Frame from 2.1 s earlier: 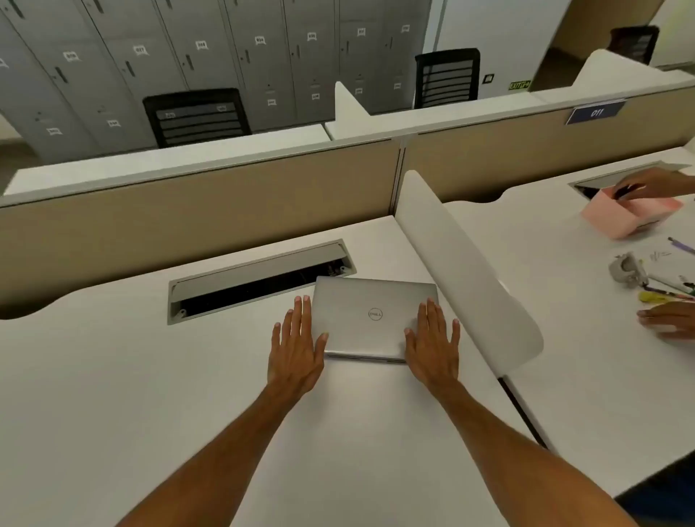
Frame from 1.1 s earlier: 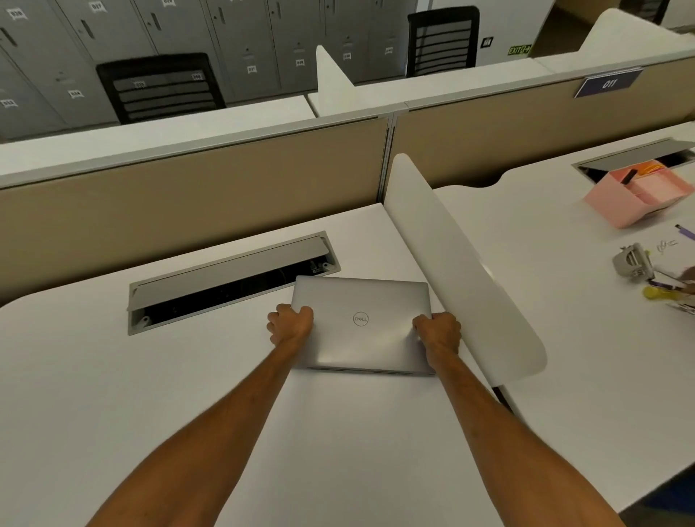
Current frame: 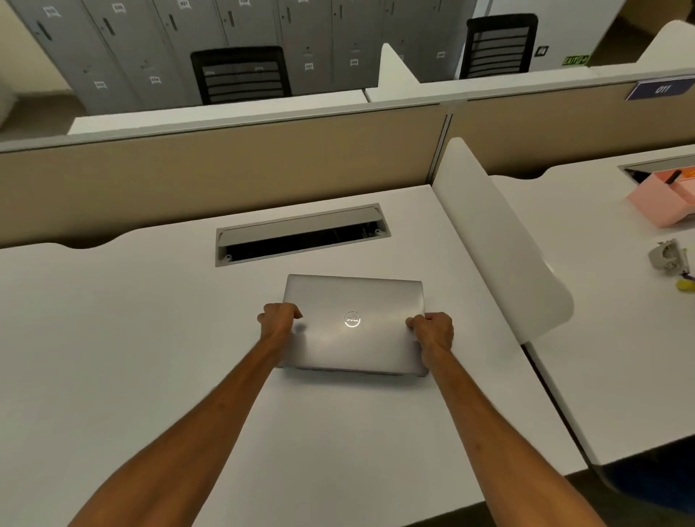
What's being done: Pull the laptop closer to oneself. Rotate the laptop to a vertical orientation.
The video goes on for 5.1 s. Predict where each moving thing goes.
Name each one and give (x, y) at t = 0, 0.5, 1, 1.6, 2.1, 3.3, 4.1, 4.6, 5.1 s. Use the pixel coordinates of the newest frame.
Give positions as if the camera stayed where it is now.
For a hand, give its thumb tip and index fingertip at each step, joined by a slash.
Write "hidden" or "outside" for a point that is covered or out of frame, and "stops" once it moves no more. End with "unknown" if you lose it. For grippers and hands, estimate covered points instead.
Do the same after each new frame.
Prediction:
silver Dell laptop: (353, 323) (290, 366) (264, 376) (264, 377) (261, 378) (263, 379) (264, 380) (259, 383) (254, 387)
left hand: (297, 315)/(283, 311) (227, 368)/(218, 365) (198, 379)/(194, 378) (197, 376)/(193, 372) (181, 445)/(177, 453) (243, 421)/(262, 429) (213, 406)/(223, 420) (212, 378)/(204, 391) (210, 365)/(203, 379)
right hand: (410, 324)/(413, 330) (351, 365)/(356, 369) (325, 372)/(335, 373) (323, 374)/(342, 367) (277, 348)/(273, 329) (260, 335)/(264, 330) (281, 338)/(293, 336) (296, 360)/(308, 361) (296, 378)/(310, 380)

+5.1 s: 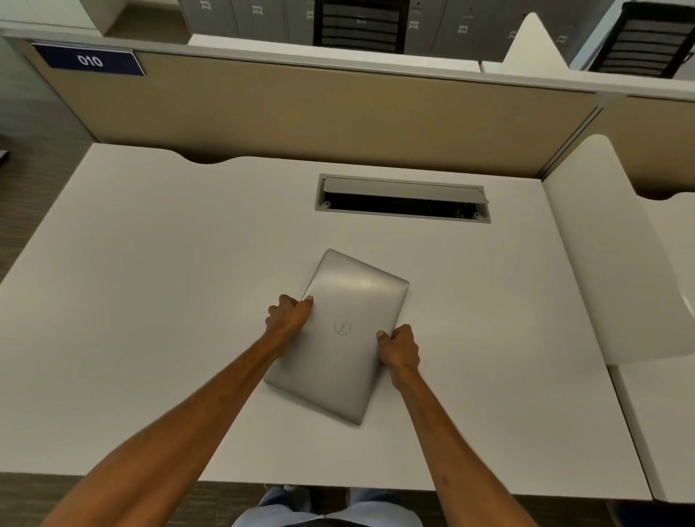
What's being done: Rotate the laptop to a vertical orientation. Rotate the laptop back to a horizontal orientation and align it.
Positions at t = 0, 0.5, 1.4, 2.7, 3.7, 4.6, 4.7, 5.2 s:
silver Dell laptop: (342, 329) (338, 333) (339, 334) (338, 333) (330, 353) (327, 364) (328, 366) (328, 375)
left hand: (309, 298)/(298, 309) (307, 299)/(296, 309) (259, 382)/(237, 377) (291, 386)/(279, 384) (262, 349)/(261, 338) (263, 342)/(263, 341) (263, 344)/(263, 343) (262, 353)/(261, 351)
right hand: (381, 333)/(393, 338) (377, 341)/(390, 346) (373, 282)/(366, 271) (366, 287)/(368, 276) (395, 347)/(400, 345) (395, 373)/(403, 379) (397, 374)/(405, 379) (396, 385)/(410, 389)

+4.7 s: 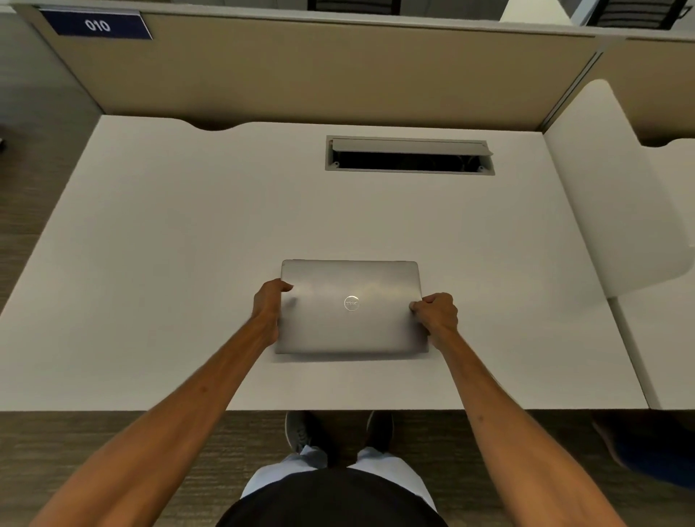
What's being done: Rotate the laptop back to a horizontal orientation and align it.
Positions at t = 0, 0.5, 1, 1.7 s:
left hand: (291, 287)/(289, 289) (290, 296)/(287, 298) (290, 299)/(291, 300) (301, 309)/(282, 292)

